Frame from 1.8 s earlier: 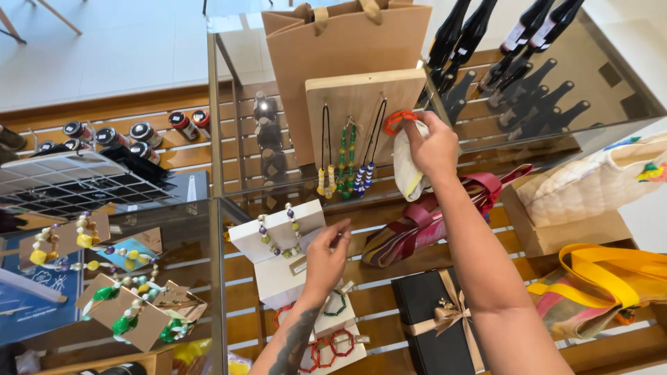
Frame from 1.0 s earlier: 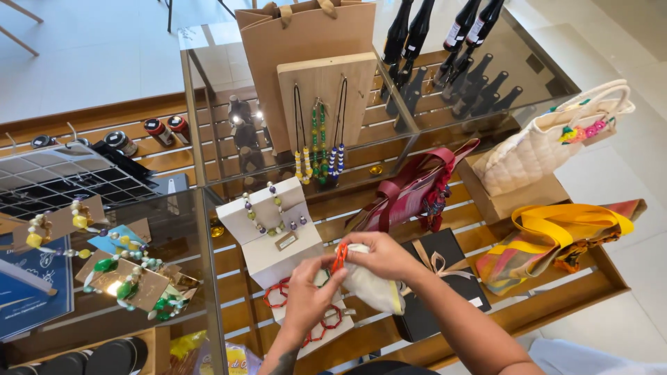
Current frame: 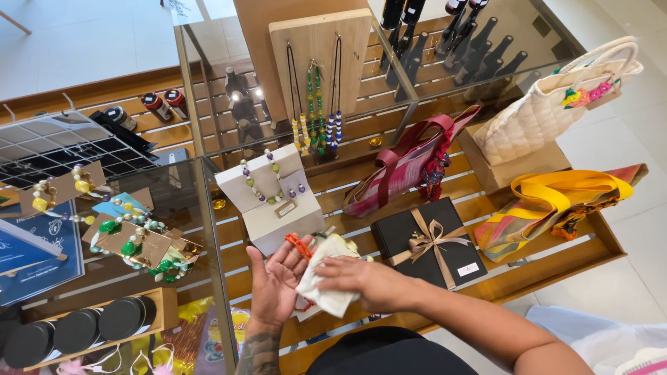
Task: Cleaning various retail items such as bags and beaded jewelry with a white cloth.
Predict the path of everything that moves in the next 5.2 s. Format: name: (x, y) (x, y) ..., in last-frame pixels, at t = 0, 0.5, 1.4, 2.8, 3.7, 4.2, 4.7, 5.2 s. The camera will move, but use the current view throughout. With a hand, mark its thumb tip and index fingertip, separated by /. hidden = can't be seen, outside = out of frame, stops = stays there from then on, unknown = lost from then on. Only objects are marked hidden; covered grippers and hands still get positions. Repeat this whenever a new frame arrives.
white cloth: (329, 277) (321, 260) (333, 291) (340, 218) (319, 245) (326, 261) (334, 311) (324, 298)
orange beaded bracelet: (299, 247) (304, 233) (318, 254) (310, 256) (314, 268) (304, 267) (292, 260) (307, 262)
left hand: (247, 251)/(298, 235) (264, 247)/(313, 232) (299, 261)/(321, 257) (274, 256)/(305, 242) (281, 255)/(281, 237) (254, 255)/(270, 234) (246, 258)/(264, 234) (281, 262)/(293, 238)
right hand: (364, 293)/(320, 287) (342, 288)/(308, 270) (331, 282)/(315, 276) (359, 235)/(335, 213) (333, 260)/(312, 240) (350, 262)/(319, 256) (352, 297)/(317, 300) (321, 294)/(305, 288)

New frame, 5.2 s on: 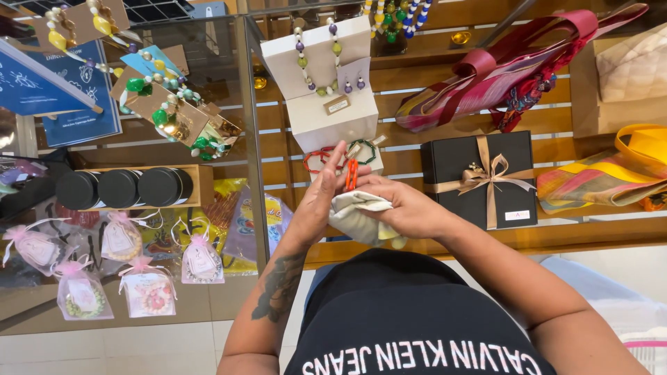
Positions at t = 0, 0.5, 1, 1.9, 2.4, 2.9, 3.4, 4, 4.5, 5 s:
white cloth: (363, 218) (397, 173) (361, 185) (380, 206) (416, 190) (418, 183) (456, 67) outside (461, 25) outside
orange beaded bracelet: (351, 175) (358, 203) (352, 192) (344, 174) (359, 169) (390, 134) outside outside stops
left hand: (323, 170)/(340, 143) (324, 173)/(355, 147) (284, 158)/(320, 137) (299, 152)/(332, 137) (347, 166)/(352, 146) (374, 141)/(379, 115) (446, 9)/outside outside (426, 13)/outside (409, 15)/outside
right hand: (360, 213)/(344, 202) (402, 160)/(398, 150) (397, 215)/(340, 203) (398, 198)/(366, 189) (400, 169)/(384, 142) (399, 153)/(397, 151) (458, 33)/(466, 7) outside outside outside

